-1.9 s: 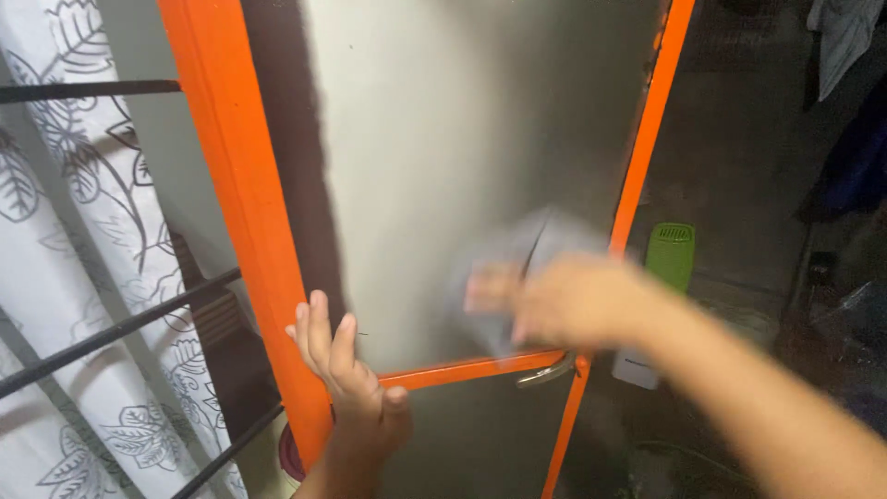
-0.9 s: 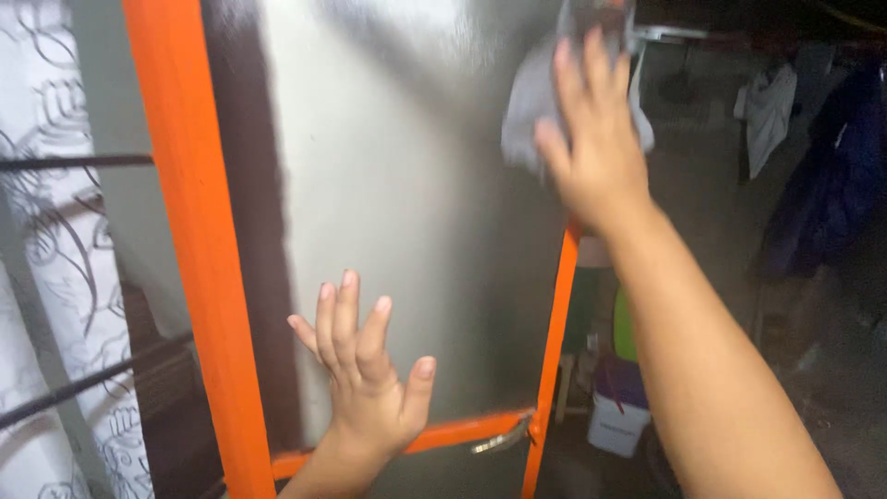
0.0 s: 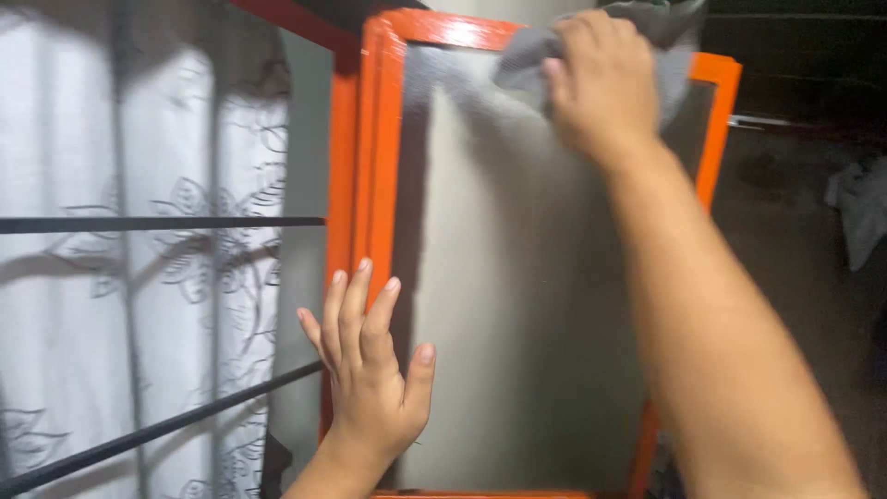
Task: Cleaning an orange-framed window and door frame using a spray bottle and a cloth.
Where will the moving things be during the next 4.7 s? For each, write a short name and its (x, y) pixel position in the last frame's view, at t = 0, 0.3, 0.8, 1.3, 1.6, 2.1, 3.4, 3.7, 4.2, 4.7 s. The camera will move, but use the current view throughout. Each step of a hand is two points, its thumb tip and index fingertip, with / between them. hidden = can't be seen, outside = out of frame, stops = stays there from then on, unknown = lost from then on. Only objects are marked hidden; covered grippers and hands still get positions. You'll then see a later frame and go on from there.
gray cleaning cloth: (589, 58) (467, 28) (649, 38) (649, 237) (590, 496) outside outside outside (569, 375) (504, 493)
left hand: (430, 346)/(392, 285) (428, 344)/(386, 288) (434, 364)/(402, 309) (465, 422)/(439, 351) (499, 483)/(478, 405) outside/(501, 498) outside outside outside outside
right hand: (552, 65)/(564, 19) (428, 26)/outside (619, 50)/(629, 33) (655, 254)/(697, 199) outside/(630, 472) outside outside outside (536, 435)/(537, 409) outside

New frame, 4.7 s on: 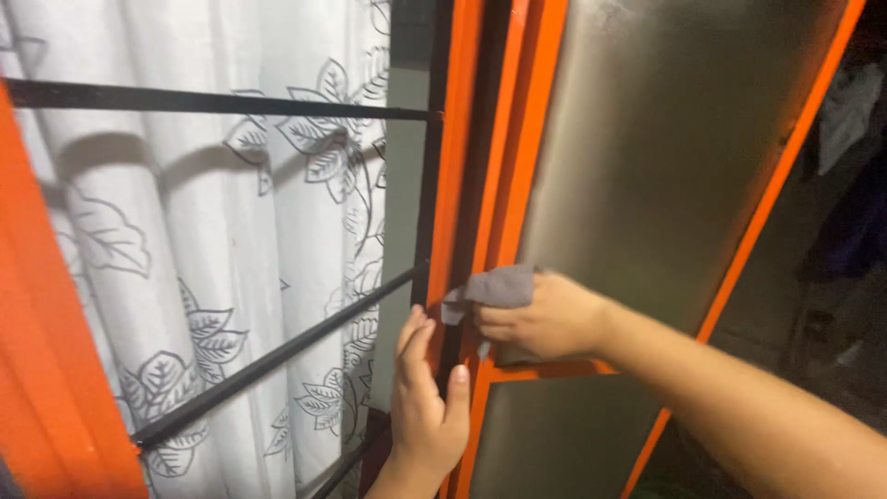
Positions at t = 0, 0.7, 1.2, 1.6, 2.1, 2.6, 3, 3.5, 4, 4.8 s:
gray cleaning cloth: (492, 291) outside (504, 239) (582, 203) outside outside outside outside outside outside
left hand: (456, 367)/(427, 322) (476, 351)/(440, 307) (474, 373)/(446, 330) (479, 419)/(452, 377) outside/(462, 489) outside outside outside outside outside
right hand: (502, 326)/(495, 318) outside (498, 281)/(493, 272) (526, 258)/(525, 206) outside/(520, 493) outside outside outside outside outside

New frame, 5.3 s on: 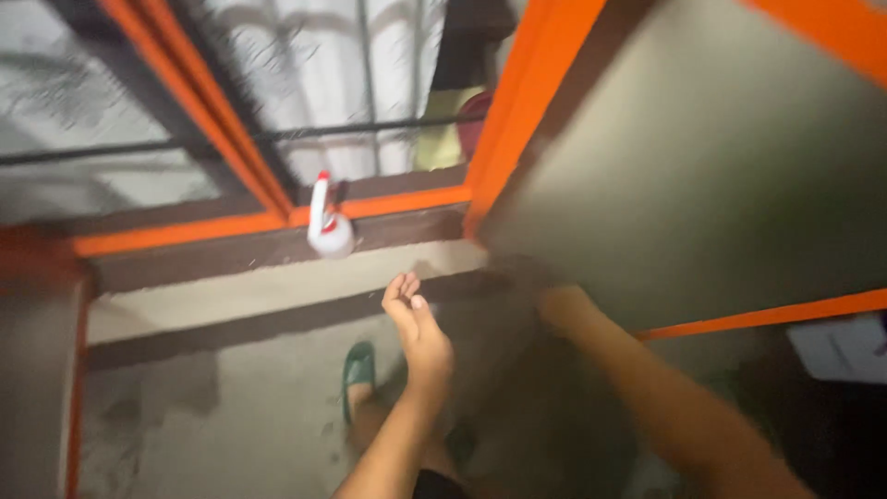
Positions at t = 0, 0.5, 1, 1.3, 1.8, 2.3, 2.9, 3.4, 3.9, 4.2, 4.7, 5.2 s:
gray cleaning cloth: (516, 273) (493, 214) (588, 88) (492, 255) (698, 110) (561, 258) (599, 189) (640, 199) (605, 281) (633, 298) (576, 296) (449, 252)
left hand: (414, 298)/(402, 276) (433, 293)/(420, 278) (422, 292)/(415, 281) (437, 280)/(433, 267) (457, 272)/(457, 261) (440, 273)/(439, 261) (477, 279)/(468, 271) (521, 286)/(512, 280) (515, 289)/(514, 288) (529, 291)/(524, 286) (501, 300)/(496, 293) (401, 352)/(400, 346)
right hand: (517, 265)/(483, 240) (530, 225)/(497, 199) (539, 156)/(523, 126) (530, 273)/(507, 249) (657, 144)/(670, 112) (569, 281)/(570, 278) (641, 208)/(629, 211) (687, 170)/(662, 187) (615, 244)/(600, 259) (634, 272)/(616, 272) (595, 277)/(587, 265) (478, 254)/(453, 237)

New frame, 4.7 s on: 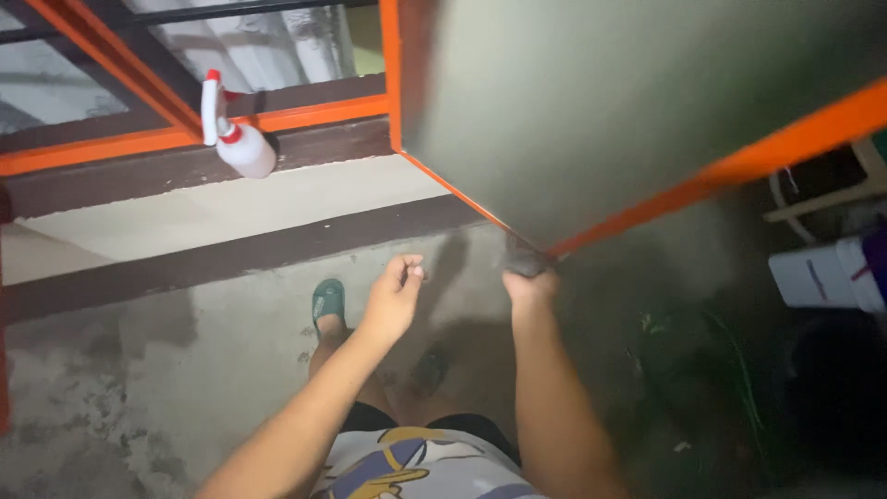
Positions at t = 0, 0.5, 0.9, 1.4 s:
gray cleaning cloth: (525, 261) (382, 204) (360, 210) (515, 292)
left hand: (418, 271)/(417, 261) (303, 321)/(307, 312) (256, 313)/(262, 305) (365, 292)/(370, 283)
right hand: (549, 241)/(541, 227) (414, 209)/(388, 187) (382, 199)/(364, 183) (551, 292)/(535, 273)

